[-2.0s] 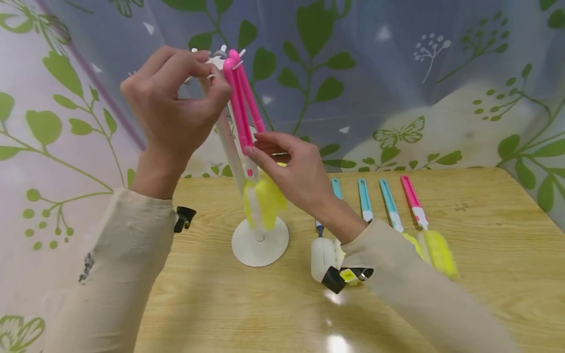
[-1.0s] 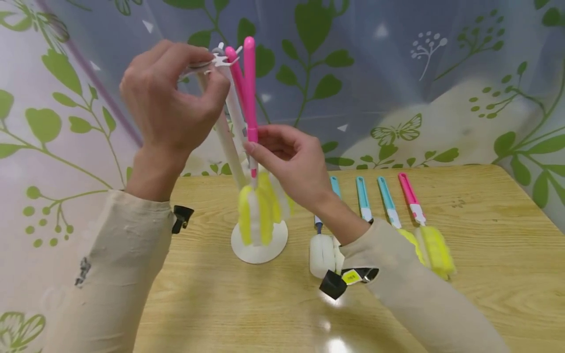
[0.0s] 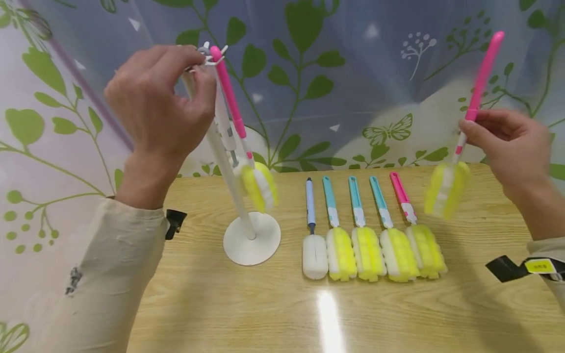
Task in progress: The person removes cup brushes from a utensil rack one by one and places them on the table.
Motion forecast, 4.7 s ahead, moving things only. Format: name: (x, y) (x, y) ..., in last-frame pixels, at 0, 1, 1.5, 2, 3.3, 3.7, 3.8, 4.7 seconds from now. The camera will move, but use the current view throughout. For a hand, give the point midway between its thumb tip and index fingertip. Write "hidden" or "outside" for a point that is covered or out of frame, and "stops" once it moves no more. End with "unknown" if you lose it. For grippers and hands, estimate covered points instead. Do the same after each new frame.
pink-handled yellow sponge brush: (461, 145) (447, 207) (438, 214) (435, 215) hidden (435, 215) stops
right hand: (454, 125) (434, 191) (426, 201) (423, 203) (356, 167) (315, 167) (297, 164) unknown

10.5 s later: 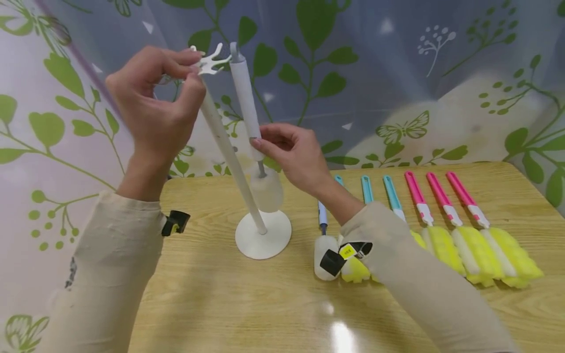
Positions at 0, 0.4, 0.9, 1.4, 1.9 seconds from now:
white-handled white sponge brush: (256, 144) (290, 133) (294, 173) (297, 206) (299, 221)
right hand: (258, 141) (287, 131) (293, 164) (296, 195) (300, 209)

